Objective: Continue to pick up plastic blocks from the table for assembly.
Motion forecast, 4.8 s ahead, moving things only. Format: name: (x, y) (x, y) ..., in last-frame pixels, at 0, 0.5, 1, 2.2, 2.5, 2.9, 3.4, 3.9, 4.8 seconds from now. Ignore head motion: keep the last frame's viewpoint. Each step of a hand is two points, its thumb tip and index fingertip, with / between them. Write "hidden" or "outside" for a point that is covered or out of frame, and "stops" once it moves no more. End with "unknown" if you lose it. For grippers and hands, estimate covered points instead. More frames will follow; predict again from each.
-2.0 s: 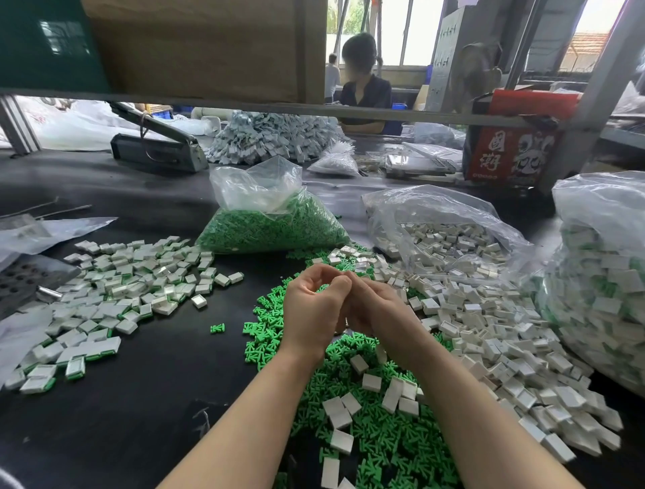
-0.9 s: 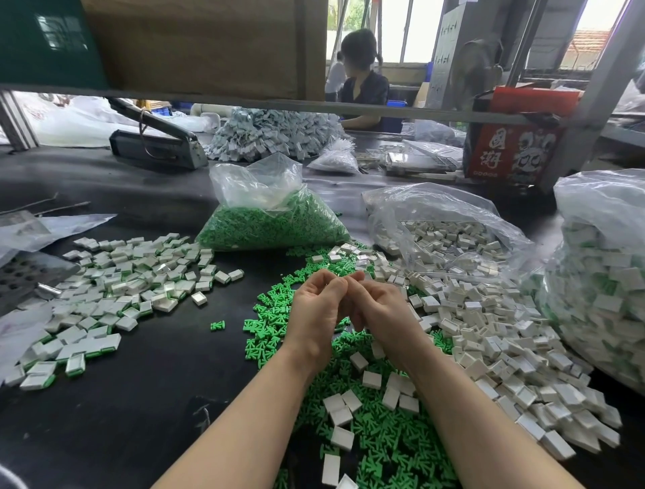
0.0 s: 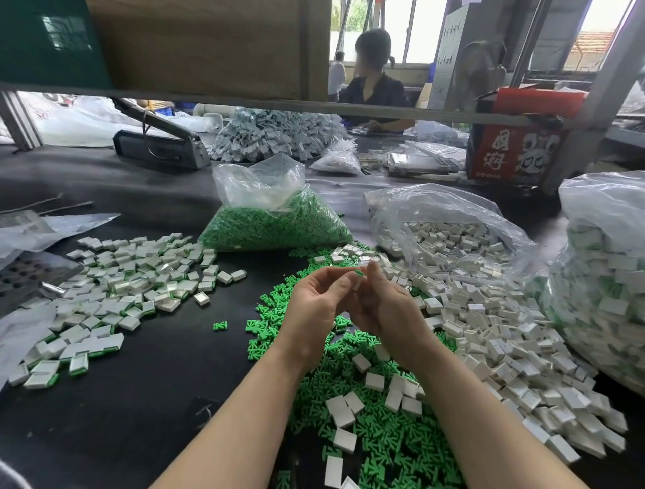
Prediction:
white block with green insert: (358, 272) hidden hidden (197, 309) stops
white plastic block: hidden (328, 322) (328, 322) (330, 324) (333, 294) (339, 270) (339, 263) (340, 263) (345, 288)
small green plastic insert: hidden hidden hidden hidden (360, 272) (360, 263) (355, 263) (355, 263) (350, 285)
left hand: (357, 278)/(362, 277) (311, 261)/(315, 260) (191, 283)/(210, 262) (342, 330)/(343, 322) (346, 301)/(337, 291) (339, 285)/(343, 262) (336, 265)/(349, 270) (344, 263)/(352, 270) (344, 280)/(346, 291)
right hand: (367, 261)/(340, 299) (373, 262)/(361, 299) (371, 294)/(368, 297) (361, 290)/(362, 292) (365, 282)/(358, 274) (364, 273)/(364, 266) (360, 270)/(362, 262) (360, 268)/(363, 262) (353, 279)/(352, 287)

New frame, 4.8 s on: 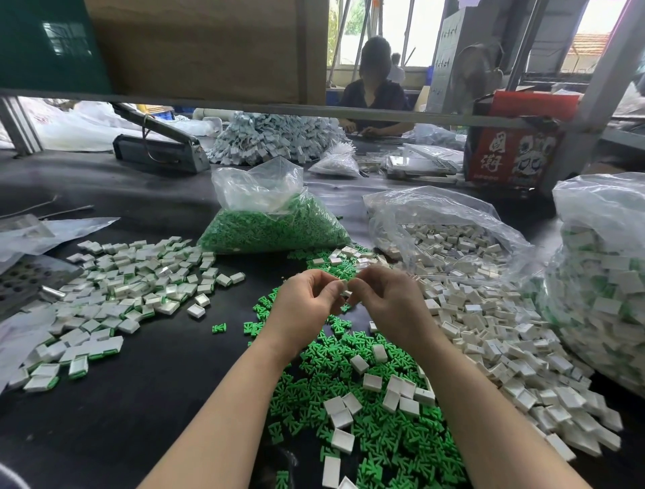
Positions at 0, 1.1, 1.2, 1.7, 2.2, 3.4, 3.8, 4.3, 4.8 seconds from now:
left hand: (340, 281)/(343, 292) (350, 290)/(361, 309) (349, 291)/(359, 311) (353, 295)/(365, 314) (350, 292)/(357, 312) (352, 296)/(352, 318) (352, 299)/(356, 319) (357, 303)/(353, 324) (351, 296)/(351, 316)
right hand: (350, 281)/(349, 288) (350, 286)/(348, 321) (351, 287)/(348, 319) (354, 287)/(354, 325) (357, 286)/(360, 318) (355, 293)/(364, 320) (352, 301)/(358, 324) (357, 307)/(365, 327) (357, 293)/(364, 318)

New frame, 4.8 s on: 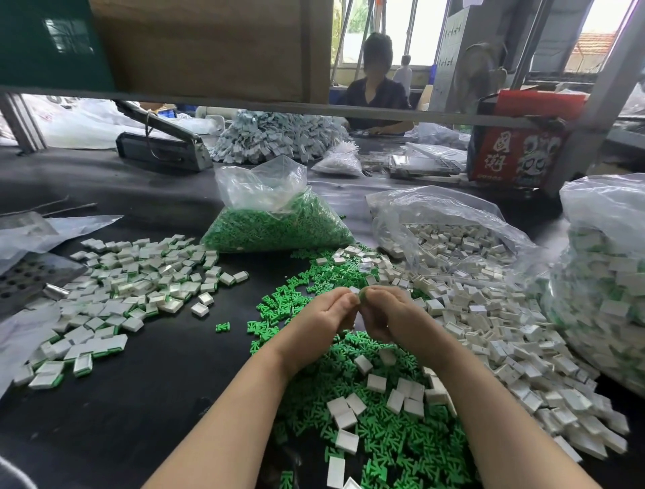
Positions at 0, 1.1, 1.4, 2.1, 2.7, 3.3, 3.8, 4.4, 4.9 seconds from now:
left hand: (356, 296)/(356, 316) (350, 284)/(353, 304) (352, 285)/(361, 302) (352, 285)/(362, 303) (351, 286)/(364, 302) (355, 295)/(359, 315) (354, 294)/(363, 312) (354, 295)/(365, 307) (357, 290)/(363, 310)
right hand: (362, 293)/(370, 318) (359, 271)/(367, 292) (360, 273)/(359, 296) (364, 276)/(363, 304) (359, 280)/(357, 305) (358, 295)/(360, 321) (361, 290)/(361, 315) (355, 297)/(358, 324) (355, 303)/(356, 318)

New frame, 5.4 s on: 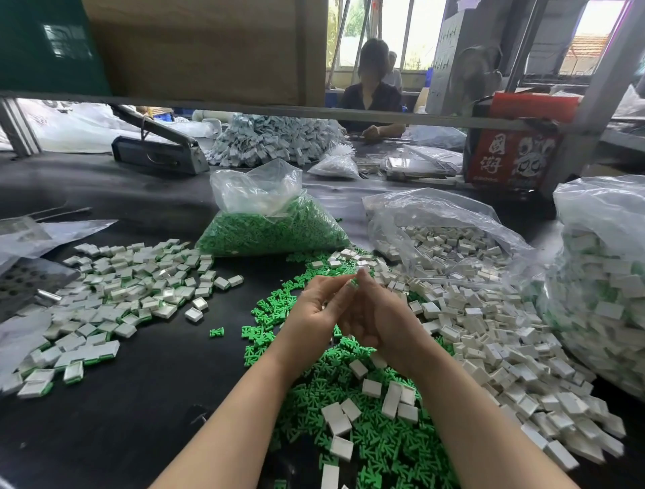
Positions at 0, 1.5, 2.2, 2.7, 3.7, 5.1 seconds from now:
white plastic block: (352, 283) hidden (275, 259) (234, 282) (158, 323) (158, 323)
left hand: (354, 285)/(364, 279) (347, 290)/(357, 299) (278, 256)/(284, 256) (171, 291)/(184, 280) (332, 285)/(344, 288) (335, 283)/(329, 273)
right hand: (359, 268)/(328, 309) (346, 278)/(332, 313) (366, 272)/(358, 301) (381, 270)/(374, 297) (390, 306)/(397, 305) (352, 296)/(351, 293)

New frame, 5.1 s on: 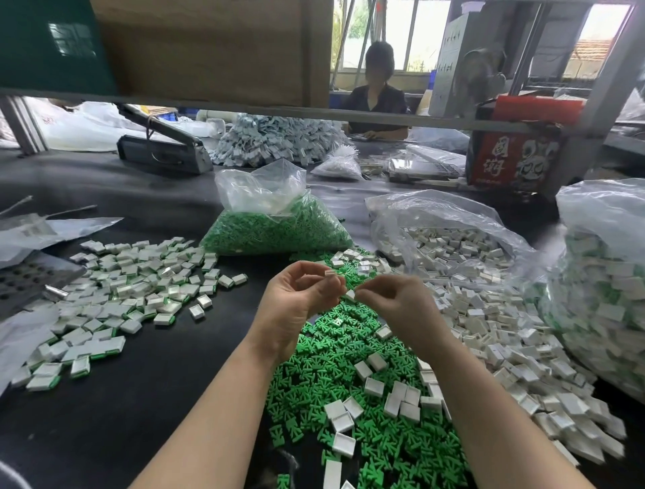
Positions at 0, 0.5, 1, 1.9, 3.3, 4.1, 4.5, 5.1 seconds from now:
white plastic block: (331, 274) (339, 273) (336, 268) (342, 274) (347, 294) hidden hidden hidden
left hand: (339, 282)/(334, 272) (348, 283)/(348, 269) (336, 267)/(347, 279) (342, 276)/(354, 277) (346, 292)/(341, 318) (352, 297)/(358, 314) (354, 299)/(357, 315) (352, 282)/(360, 282)
right hand: (356, 295)/(354, 292) (366, 275)/(363, 267) (363, 284)/(356, 268) (355, 278)/(356, 273) (351, 292)/(360, 314) (350, 292)/(345, 319) (351, 292)/(351, 326) (365, 264)/(336, 307)

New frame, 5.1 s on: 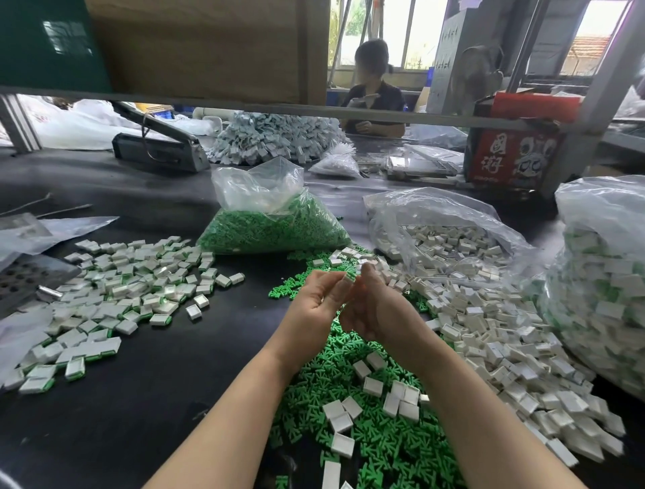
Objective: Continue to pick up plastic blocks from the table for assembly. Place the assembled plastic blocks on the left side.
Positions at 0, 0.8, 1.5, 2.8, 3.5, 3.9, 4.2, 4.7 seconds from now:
white plastic block: hidden hidden hidden hidden (345, 288) (339, 280) (335, 274) (328, 264)
left hand: (350, 281)/(358, 281) (341, 288)/(355, 294) (344, 292)/(361, 298) (185, 283)/(220, 269) (355, 289)/(349, 285) (355, 297)/(343, 293) (351, 285)/(328, 270) (329, 274)/(330, 260)
right hand: (363, 263)/(334, 307) (344, 282)/(328, 300) (342, 285)/(330, 300) (412, 305)/(406, 300) (345, 297)/(355, 279) (339, 322)/(326, 314) (345, 320)/(342, 317) (350, 285)/(351, 273)

